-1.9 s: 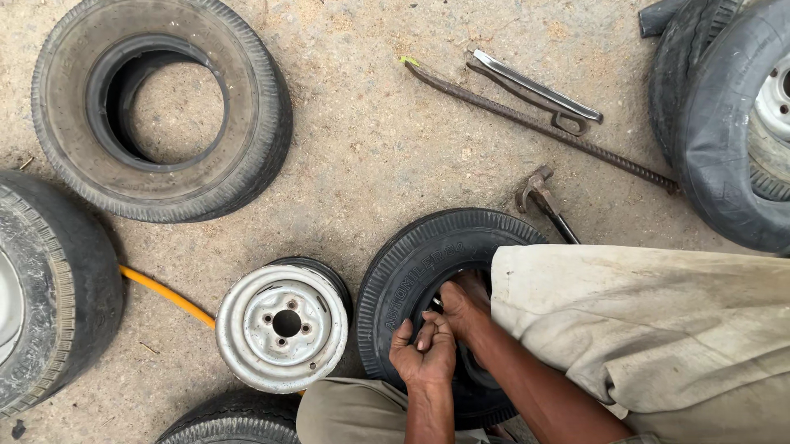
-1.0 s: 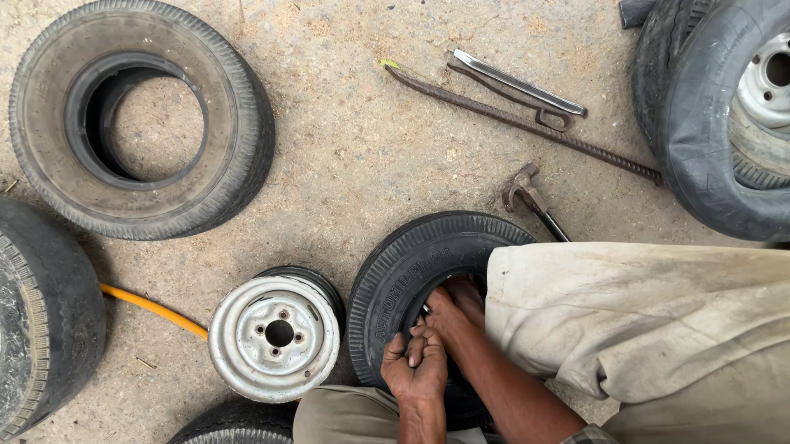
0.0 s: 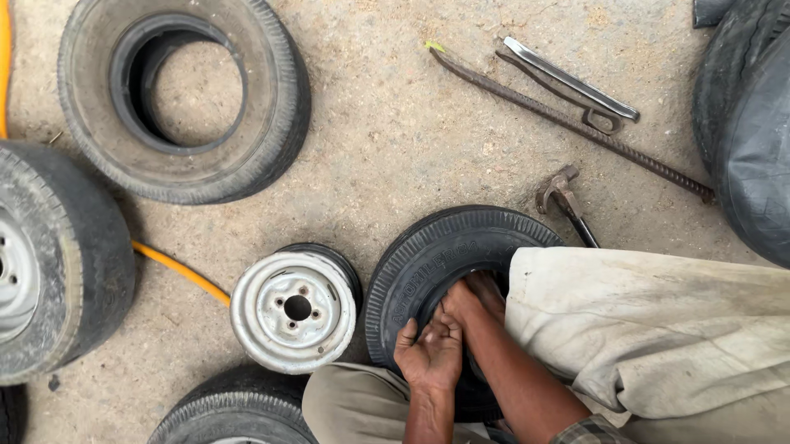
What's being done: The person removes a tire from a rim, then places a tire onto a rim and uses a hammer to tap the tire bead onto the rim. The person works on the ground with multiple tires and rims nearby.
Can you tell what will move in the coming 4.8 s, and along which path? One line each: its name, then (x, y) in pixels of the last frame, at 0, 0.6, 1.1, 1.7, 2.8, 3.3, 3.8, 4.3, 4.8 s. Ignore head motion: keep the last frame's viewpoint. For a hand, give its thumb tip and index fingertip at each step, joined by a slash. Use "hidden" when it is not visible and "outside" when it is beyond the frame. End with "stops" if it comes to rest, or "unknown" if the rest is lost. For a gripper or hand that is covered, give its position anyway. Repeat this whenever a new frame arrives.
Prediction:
left hand: (411, 315)/(427, 295) (327, 408)/(265, 414) (338, 398)/(281, 402) (336, 400)/(282, 402) (330, 396)/(273, 406) (331, 397)/(277, 406) unknown
right hand: (434, 270)/(423, 278) (436, 286)/(436, 286) (415, 330)/(448, 283) (424, 327)/(454, 291) (593, 330)/(606, 318) (613, 324)/(616, 319) (646, 249)/(648, 254) (576, 283)/(581, 282) (483, 322)/(495, 302)

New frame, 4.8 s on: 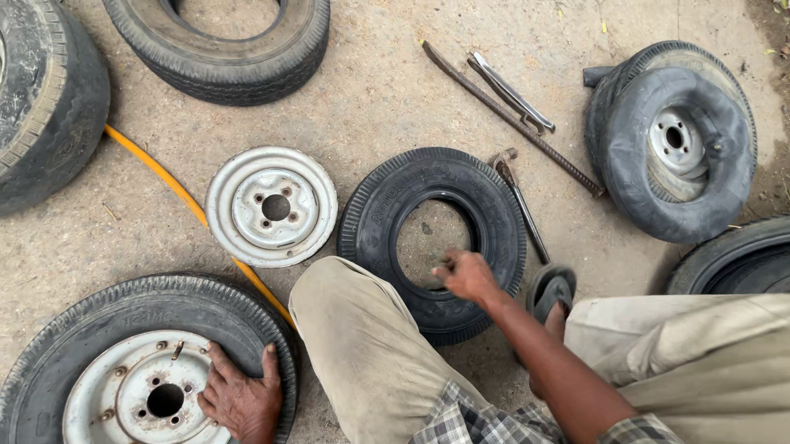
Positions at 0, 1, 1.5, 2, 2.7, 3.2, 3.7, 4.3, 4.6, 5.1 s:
small black tire: (432, 244) (501, 157) (461, 113) (435, 95) (470, 95) (483, 95) (486, 92) (478, 106) (463, 162) (436, 232)
small white wheel rim: (273, 207) (273, 207) (273, 207) (273, 207) (273, 207) (266, 200) (335, 220) (426, 239) (442, 236) (442, 236)
left hand: (273, 346)/(208, 345) (267, 341)/(201, 341) (304, 368)/(266, 379) outside/(396, 442) (335, 220)/(279, 220) (341, 192)/(275, 174) (391, 235)/(339, 197) (427, 237)/(391, 223) (310, 232)/(316, 228) (329, 268)/(346, 251)
right hand: (435, 269)/(444, 259) (564, 114)/(526, 128) (506, 61)/(471, 76) (465, 30)/(429, 42) (511, 38)/outside (533, 46)/outside (515, 36)/outside (480, 81)/(485, 3) (473, 197)/(467, 113) (471, 333)/(451, 286)

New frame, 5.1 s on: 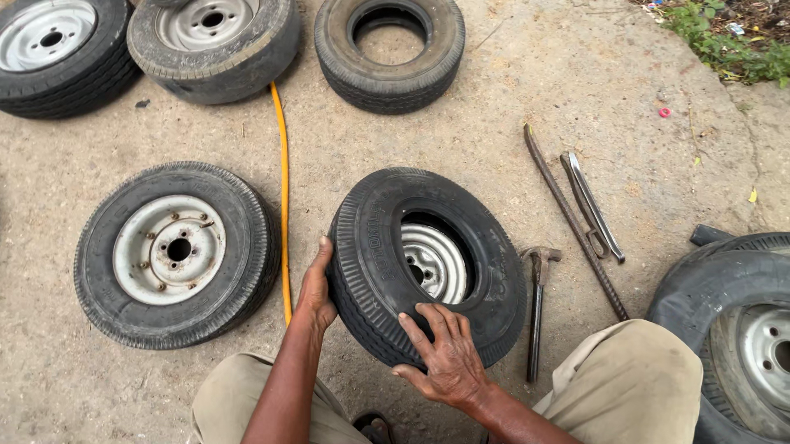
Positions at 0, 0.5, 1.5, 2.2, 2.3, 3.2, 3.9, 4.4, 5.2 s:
small black tire: (426, 271) (434, 269) (423, 279) (426, 288) (427, 289) (406, 288) (424, 283) stops
claw hammer: (537, 311) (537, 311) (537, 311) (537, 311) (537, 311) (537, 311) (565, 293) (584, 305) (575, 253)
left hand: (323, 238)/(353, 245) (358, 240)/(331, 251) (332, 265)/(325, 274) (328, 271)/(315, 279) (329, 275)/(316, 283) (312, 263)/(310, 271) (327, 259)/(316, 270) (331, 259)/(318, 264) (341, 259)/(324, 272)
right hand: (395, 374)/(403, 319) (482, 253)/(527, 221) (481, 276)/(533, 242) (511, 250)/(532, 255) (509, 251)/(533, 259) (541, 273)/(552, 281) (557, 312)/(572, 295) (614, 363)/(610, 321) (642, 290)/(637, 266)

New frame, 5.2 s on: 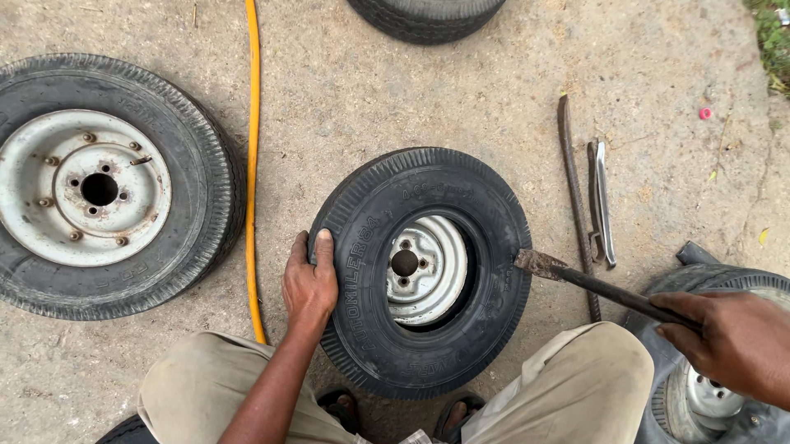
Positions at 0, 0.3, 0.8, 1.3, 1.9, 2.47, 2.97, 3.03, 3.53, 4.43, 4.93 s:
claw hammer: (611, 294) (589, 294) (589, 293) (595, 288) (594, 285) (598, 284) (584, 309) (581, 313) (473, 374) (762, 274) (593, 330)
left hand: (326, 232)/(299, 235) (331, 249)/(303, 248) (339, 259)/(308, 252) (343, 251)/(313, 247) (346, 248)/(317, 245) (344, 254)/(316, 249) (349, 263)/(318, 253) (348, 263)/(317, 252) (337, 268)/(307, 258) (327, 274)/(297, 260) (320, 278)/(291, 263)
right hand: (653, 331)/(651, 300) (642, 335)/(632, 308) (646, 335)/(635, 310) (659, 327)/(647, 302) (654, 317)/(645, 294) (657, 321)/(649, 300) (651, 370)/(659, 374) (638, 372)/(650, 388) (502, 417)/outside (695, 367)/(652, 381) (600, 396)/(569, 419)

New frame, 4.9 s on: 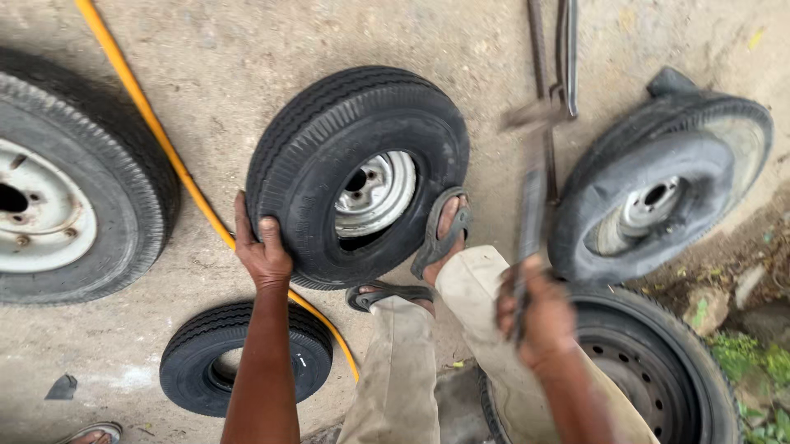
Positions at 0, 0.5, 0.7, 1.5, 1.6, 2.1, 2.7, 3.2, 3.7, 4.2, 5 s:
small black tire: (358, 179) (356, 180) (355, 181) (366, 181) (368, 185) (348, 187) (345, 190) (344, 186) (347, 182) (352, 186) (303, 135)
claw hammer: (531, 216) (405, 283) (422, 276) (392, 244) (388, 249) (423, 266) (364, 277) (325, 296) (366, 333) (387, 319) (389, 298)
left hand: (271, 215)/(241, 194) (265, 216)/(233, 190) (266, 219)/(234, 192) (309, 153)/(257, 124) (318, 145)/(260, 112) (295, 152)/(235, 116) (283, 159)/(224, 123) (286, 162)/(229, 123) (292, 151)/(234, 109) (289, 140)/(239, 103) (191, 150)/(148, 148)
right hand: (530, 268)/(504, 287) (408, 311)/(401, 338) (412, 311)/(403, 338) (404, 289)/(402, 320) (402, 302)/(398, 331) (435, 303)/(417, 322) (381, 307)/(364, 334) (331, 322)/(320, 359) (360, 361)/(337, 391) (387, 349)/(369, 379) (384, 335)/(367, 360)

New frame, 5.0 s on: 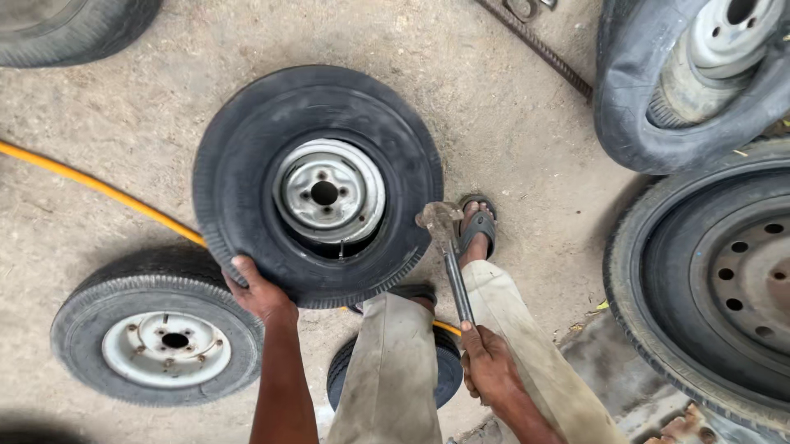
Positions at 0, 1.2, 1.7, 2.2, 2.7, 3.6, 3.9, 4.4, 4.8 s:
small black tire: (318, 186) (333, 184) stops
claw hammer: (457, 286) (451, 222) (436, 250) (445, 216) (618, 121) (392, 289) (624, 208) (632, 180) (406, 254)
left hand: (243, 253)/(228, 262) (306, 231)/(237, 229) (313, 239)/(241, 237) (310, 241)/(241, 239) (311, 247)/(243, 245) (306, 259)/(241, 254) (308, 259)/(243, 254) (302, 261)/(241, 253) (295, 259)/(231, 251)
right hand: (466, 322)/(463, 349) (469, 269)/(479, 296) (456, 279)/(466, 306) (449, 255)/(449, 286) (595, 156)/(549, 203) (413, 323)/(414, 347) (525, 252)/(499, 271) (558, 249)/(530, 271) (408, 308)/(405, 330)

